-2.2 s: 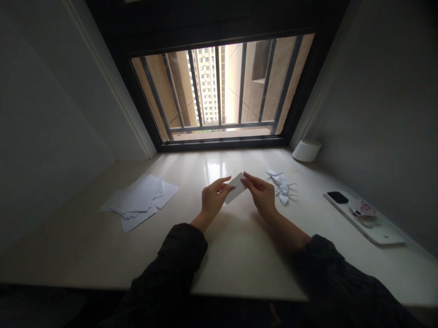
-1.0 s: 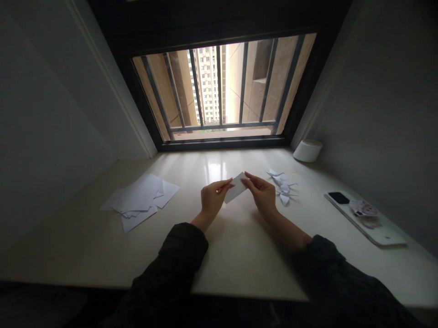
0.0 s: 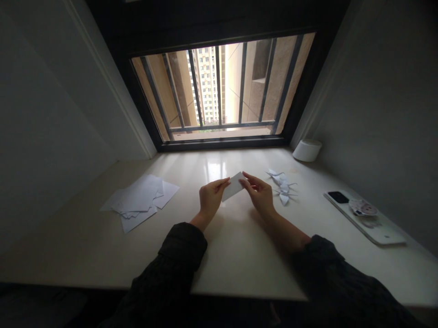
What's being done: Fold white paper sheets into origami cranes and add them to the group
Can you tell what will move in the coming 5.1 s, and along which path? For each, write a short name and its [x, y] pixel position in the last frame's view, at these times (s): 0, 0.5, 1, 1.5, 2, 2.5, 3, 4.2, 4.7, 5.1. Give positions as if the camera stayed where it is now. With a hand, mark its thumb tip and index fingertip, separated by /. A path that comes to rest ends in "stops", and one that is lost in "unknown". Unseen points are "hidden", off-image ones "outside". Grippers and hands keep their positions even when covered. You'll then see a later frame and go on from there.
folded white paper sheet: [233, 186] [233, 185] [237, 184] [234, 183] [233, 183] [235, 179] [236, 178] [229, 178] [227, 177] [235, 178]
left hand: [228, 183]/[229, 178] [228, 183]/[228, 178] [229, 184]/[229, 179] [227, 182]/[226, 177] [226, 181]/[227, 178] [234, 185]/[225, 174] [235, 188]/[226, 178] [228, 185]/[221, 178] [223, 179]/[218, 175] [232, 185]/[231, 184]
right hand: [242, 181]/[243, 173] [240, 181]/[242, 173] [234, 186]/[233, 191] [232, 188]/[234, 194] [233, 187]/[235, 194] [237, 185]/[238, 191] [238, 184]/[239, 191] [241, 181]/[237, 189] [233, 189]/[230, 192] [234, 189]/[232, 194]

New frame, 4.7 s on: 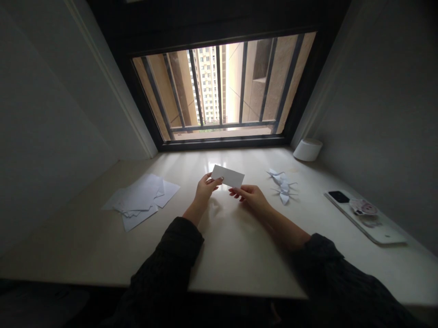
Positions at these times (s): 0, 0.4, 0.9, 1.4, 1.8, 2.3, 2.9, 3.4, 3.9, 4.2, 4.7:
folded white paper sheet: [228, 177] [235, 177] [235, 177] [234, 177] [233, 177] [236, 176] [234, 179] [237, 176] [235, 177] [231, 177] [230, 175]
left hand: [223, 179]/[218, 175] [233, 184]/[232, 184] [226, 178]/[227, 181] [225, 178]/[226, 181] [222, 176]/[222, 179] [210, 170]/[213, 171] [225, 178]/[228, 188] [228, 181]/[232, 184] [226, 179]/[228, 186] [221, 179]/[227, 184] [221, 176]/[227, 182]
right hand: [234, 188]/[230, 192] [234, 188]/[232, 193] [233, 190]/[230, 192] [232, 190]/[230, 192] [233, 191]/[229, 193] [235, 187]/[232, 191] [234, 189]/[232, 192] [237, 185]/[238, 188] [238, 184]/[236, 189] [242, 182]/[236, 188] [241, 180]/[245, 169]

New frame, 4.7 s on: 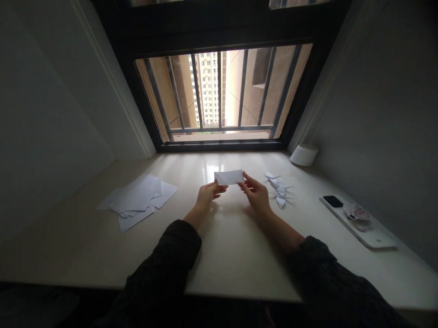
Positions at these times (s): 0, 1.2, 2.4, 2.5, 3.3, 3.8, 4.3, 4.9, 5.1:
folded white paper sheet: [229, 178] [235, 181] [236, 189] [236, 191] [234, 189] [228, 185] [230, 184] stops
left hand: [220, 178]/[226, 185] [226, 183]/[226, 189] [228, 184]/[231, 191] [224, 180]/[228, 189] [227, 186]/[226, 187] [224, 183]/[222, 182] [226, 186]/[226, 187] [233, 191]/[232, 190] [233, 191]/[234, 189]
right hand: [240, 183]/[244, 172] [248, 177]/[247, 182] [245, 182]/[245, 178] [243, 183]/[243, 180] [246, 180]/[247, 176] [237, 187]/[239, 177] [239, 185]/[242, 175] [236, 191]/[241, 175] [238, 186]/[241, 176]

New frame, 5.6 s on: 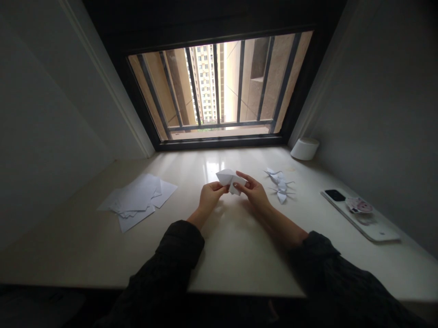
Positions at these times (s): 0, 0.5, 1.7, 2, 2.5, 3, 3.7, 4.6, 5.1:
left hand: [230, 186]/[230, 186] [225, 181]/[220, 170] [230, 181]/[231, 177] [230, 181]/[230, 176] [230, 182]/[233, 179] [229, 182]/[233, 179] [230, 182]/[229, 178] [233, 186]/[234, 187] [234, 187]/[234, 189]
right hand: [235, 184]/[236, 172] [236, 183]/[238, 173] [234, 185]/[232, 178] [234, 185]/[231, 180] [230, 190]/[228, 178] [232, 188]/[229, 180] [237, 183]/[239, 179] [238, 182]/[236, 177] [235, 184]/[234, 180]

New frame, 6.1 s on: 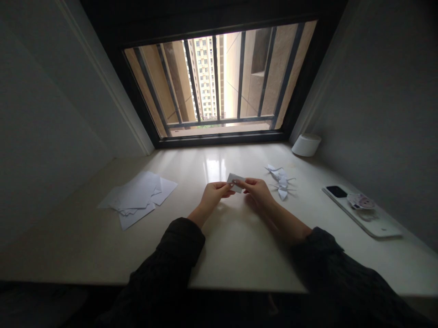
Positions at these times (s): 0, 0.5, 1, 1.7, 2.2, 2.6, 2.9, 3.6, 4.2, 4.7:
folded white paper sheet: [235, 183] [236, 184] [234, 183] [236, 185] [234, 183] [234, 184] [236, 182] [233, 176] stops

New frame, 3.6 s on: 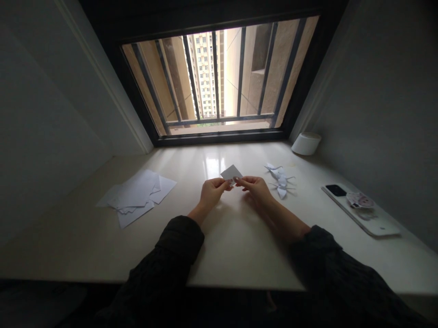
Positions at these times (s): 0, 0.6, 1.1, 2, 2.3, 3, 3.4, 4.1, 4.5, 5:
folded white paper sheet: [231, 175] [228, 173] [230, 175] [232, 177] [229, 176] [226, 183] [225, 183] [232, 173] stops
left hand: [232, 180]/[232, 185] [228, 178]/[229, 182] [229, 179]/[228, 184] [233, 182]/[231, 184] [230, 179]/[231, 181] [225, 174]/[225, 176] [224, 174]/[224, 181] [230, 179]/[229, 176] [227, 178]/[226, 183] [225, 177]/[226, 168]
right hand: [236, 178]/[235, 183] [237, 176]/[233, 181] [233, 179]/[236, 186] [230, 185]/[232, 188] [229, 185]/[233, 191] [227, 191]/[229, 196] [226, 191]/[228, 197] [236, 179]/[238, 179] [236, 181]/[241, 171] [233, 184]/[231, 173]

